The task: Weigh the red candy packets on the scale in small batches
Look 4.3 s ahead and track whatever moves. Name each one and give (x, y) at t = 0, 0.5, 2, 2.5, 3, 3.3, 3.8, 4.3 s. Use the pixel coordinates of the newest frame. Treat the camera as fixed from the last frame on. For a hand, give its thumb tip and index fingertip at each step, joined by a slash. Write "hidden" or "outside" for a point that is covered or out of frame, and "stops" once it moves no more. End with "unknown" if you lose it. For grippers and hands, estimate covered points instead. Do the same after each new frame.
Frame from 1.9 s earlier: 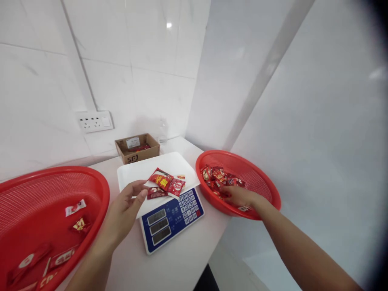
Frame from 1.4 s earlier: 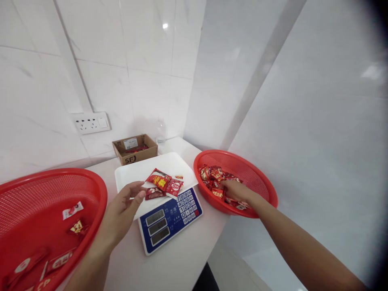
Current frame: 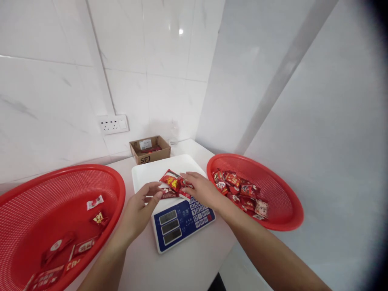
red plastic basket: (56, 226) (56, 226) hidden outside hidden hidden hidden hidden
red plastic basket: hidden hidden outside outside (57, 214) (45, 211) stops
right hand: (184, 187)/(180, 173) (192, 198)/(187, 189) unknown

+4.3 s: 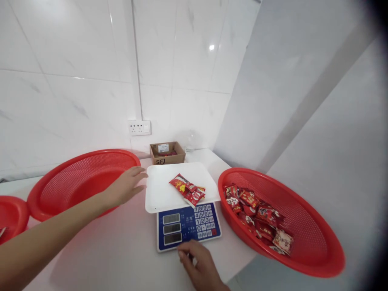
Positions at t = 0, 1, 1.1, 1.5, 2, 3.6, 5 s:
small orange candy: (201, 189) (201, 189) (201, 189) (201, 189) (201, 189) (182, 189) hidden
left hand: (145, 184)/(148, 178) (130, 176)/(141, 171) (126, 178)/(137, 173) (187, 189)/(191, 184) (191, 193)/(189, 188) (186, 189)/(187, 183) (152, 190)/(149, 175)
right hand: (182, 249)/(178, 250) (191, 205)/(192, 189) (194, 208)/(194, 191) (193, 206)/(189, 194) (197, 202)/(191, 192) (188, 197)/(184, 188) (248, 227)/(234, 207)

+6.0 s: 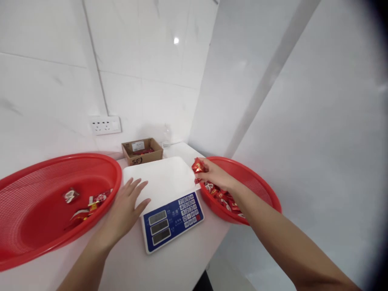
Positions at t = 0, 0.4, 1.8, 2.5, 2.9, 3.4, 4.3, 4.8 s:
slim red candy packet: (198, 177) (160, 191) (163, 183) stops
red candy packet with gold print: (199, 167) (168, 175) (173, 179) (177, 179) stops
red candy packet with black and white lettering: hidden hidden hidden hidden hidden hidden (170, 186) (164, 191)
left hand: (147, 198)/(146, 183) (155, 208)/(158, 192) (158, 212)/(161, 195) (158, 210)/(159, 195) (159, 210)/(160, 195) (157, 210)/(159, 195) (156, 212)/(160, 196) (156, 212)/(156, 205)
right hand: (196, 176)/(193, 161) (165, 184)/(168, 178) (173, 183)/(169, 177) (230, 208)/(224, 189) (224, 189)/(224, 185) (222, 188)/(223, 185) (173, 189)/(163, 181) (171, 191)/(163, 189)

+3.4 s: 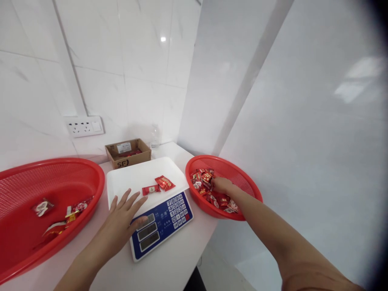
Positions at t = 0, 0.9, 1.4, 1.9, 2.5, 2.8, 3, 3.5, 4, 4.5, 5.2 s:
red candy packet with black and white lettering: hidden (157, 188) (151, 194) (155, 192) stops
small red and gold candy packet: hidden hidden hidden hidden hidden hidden hidden (206, 177) (183, 171) (156, 182) (156, 182)
red candy packet with round logo: hidden hidden hidden hidden hidden hidden hidden hidden (191, 173) (168, 183) (173, 189)
left hand: (145, 215)/(147, 198) (143, 216)/(147, 199) (143, 217)/(143, 209) (143, 217)/(143, 207) (140, 208)/(139, 200) (141, 208)/(141, 199) (141, 209)/(141, 200) (140, 209)/(141, 199) (141, 210)/(143, 200) (138, 210)/(141, 199) (120, 196)/(120, 187)
right hand: (211, 186)/(211, 183) (160, 191)/(149, 183) (159, 194)/(150, 192) (162, 186)/(157, 182) (215, 203)/(209, 191) (206, 198)/(204, 187) (203, 198)/(200, 187) (207, 181)/(207, 184) (188, 169)/(188, 175) (167, 182)/(160, 179) (187, 202)/(183, 197)

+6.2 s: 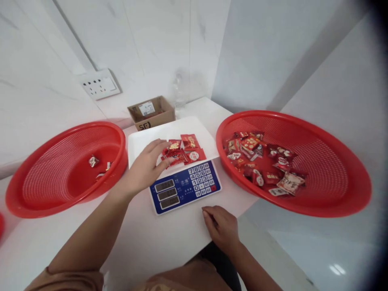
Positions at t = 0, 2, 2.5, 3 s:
red plastic basket: hidden outside (21, 178) (52, 170)

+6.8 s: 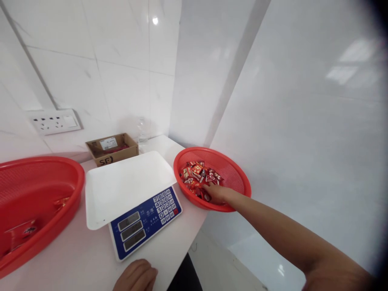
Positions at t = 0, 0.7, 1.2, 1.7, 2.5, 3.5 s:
handful of red candy packets: (205, 192) (211, 165) (151, 169) (145, 179) stops
right hand: (210, 206)/(201, 188) (209, 173)/(204, 166) (157, 173)/(149, 168) (150, 178)/(145, 170) (140, 166)/(142, 164) unknown

